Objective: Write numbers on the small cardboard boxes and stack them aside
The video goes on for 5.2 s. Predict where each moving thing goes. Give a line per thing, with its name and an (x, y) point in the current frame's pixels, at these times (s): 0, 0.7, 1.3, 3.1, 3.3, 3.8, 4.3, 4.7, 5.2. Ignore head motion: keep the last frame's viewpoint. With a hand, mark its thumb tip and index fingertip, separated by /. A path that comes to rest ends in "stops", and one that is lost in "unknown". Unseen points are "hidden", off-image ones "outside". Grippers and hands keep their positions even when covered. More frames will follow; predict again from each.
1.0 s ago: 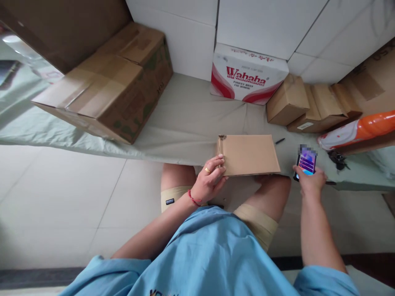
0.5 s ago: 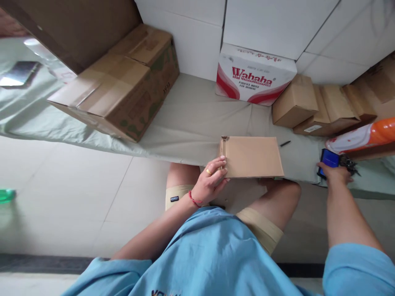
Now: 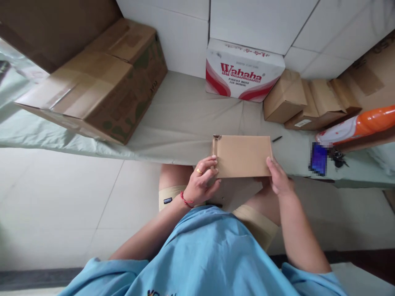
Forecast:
plain brown cardboard box: (243, 156) (254, 168) (345, 77) (339, 78) stops
green-printed coconut cardboard box: (86, 99) (86, 99) (86, 99) (145, 124) (196, 157) (223, 165) (228, 172) (238, 170) (211, 172)
left hand: (218, 179)/(220, 175) (209, 173)/(210, 163) (200, 183)/(200, 178) (126, 157)/(88, 136) (163, 171)/(162, 156) (185, 162)/(194, 162) (183, 167)/(188, 159) (199, 173)/(190, 155) (152, 155)/(173, 151)
right hand: (270, 158)/(263, 155) (278, 180)/(279, 163) (330, 96)/(377, 80) (253, 152)/(251, 152) (255, 151)/(253, 151) (256, 179)/(258, 167) (265, 181)/(264, 174) (272, 185)/(271, 177) (249, 214)/(254, 194)

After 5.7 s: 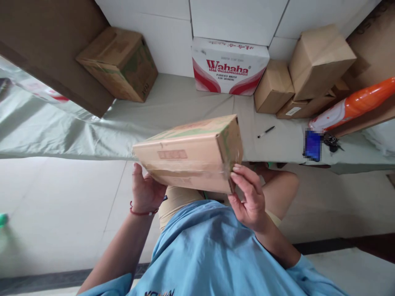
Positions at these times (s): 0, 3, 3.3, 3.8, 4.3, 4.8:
green-printed coconut cardboard box: (190, 156) (214, 156) (234, 149) (236, 140) (235, 133) (233, 135)
black and clear pen: (266, 132) (266, 132) (266, 132) (266, 132) (252, 116) (212, 73)
left hand: (136, 160)/(166, 158) (156, 150)/(177, 144) (175, 131)/(197, 134) (249, 184)/(237, 153) (252, 166)/(241, 144) (252, 167)/(242, 144)
right hand: (232, 192)/(234, 174) (258, 170)/(259, 152) (263, 164)/(266, 155) (274, 137)/(269, 130) (276, 118)/(279, 115) (197, 84)/(201, 88)

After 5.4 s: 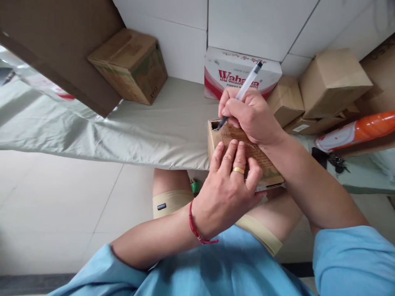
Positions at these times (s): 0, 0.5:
right hand: (218, 104)/(227, 117) (215, 97)/(228, 111)

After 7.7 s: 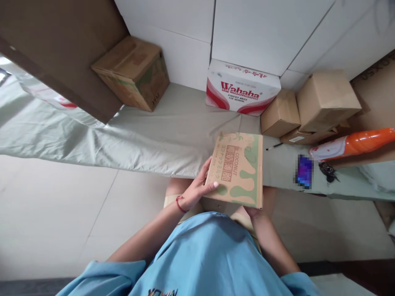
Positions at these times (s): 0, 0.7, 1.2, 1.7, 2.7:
green-printed coconut cardboard box: (236, 169) (257, 167) (283, 166) (292, 165) (332, 107)
left hand: (219, 185)/(216, 158) (241, 212)/(245, 184) (261, 198)/(263, 175) (273, 217)/(285, 194) (205, 196)/(203, 194)

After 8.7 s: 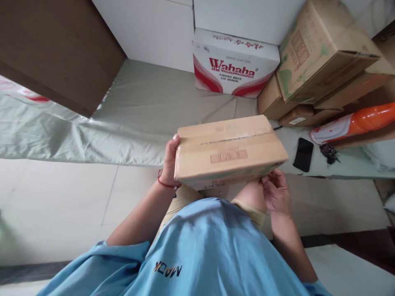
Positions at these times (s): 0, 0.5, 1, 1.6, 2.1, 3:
green-printed coconut cardboard box: (230, 153) (264, 163) (251, 162) (247, 165) (229, 175) (209, 169)
left hand: (182, 133)/(200, 136) (223, 199)/(225, 179) (204, 177)/(206, 162) (209, 167)/(198, 153) (204, 157)/(196, 153) (164, 119)/(176, 138)
right hand: (264, 179)/(269, 169) (302, 177)/(285, 165) (298, 177)/(285, 165) (274, 204)/(272, 190) (253, 221)/(242, 211) (253, 167)/(253, 171)

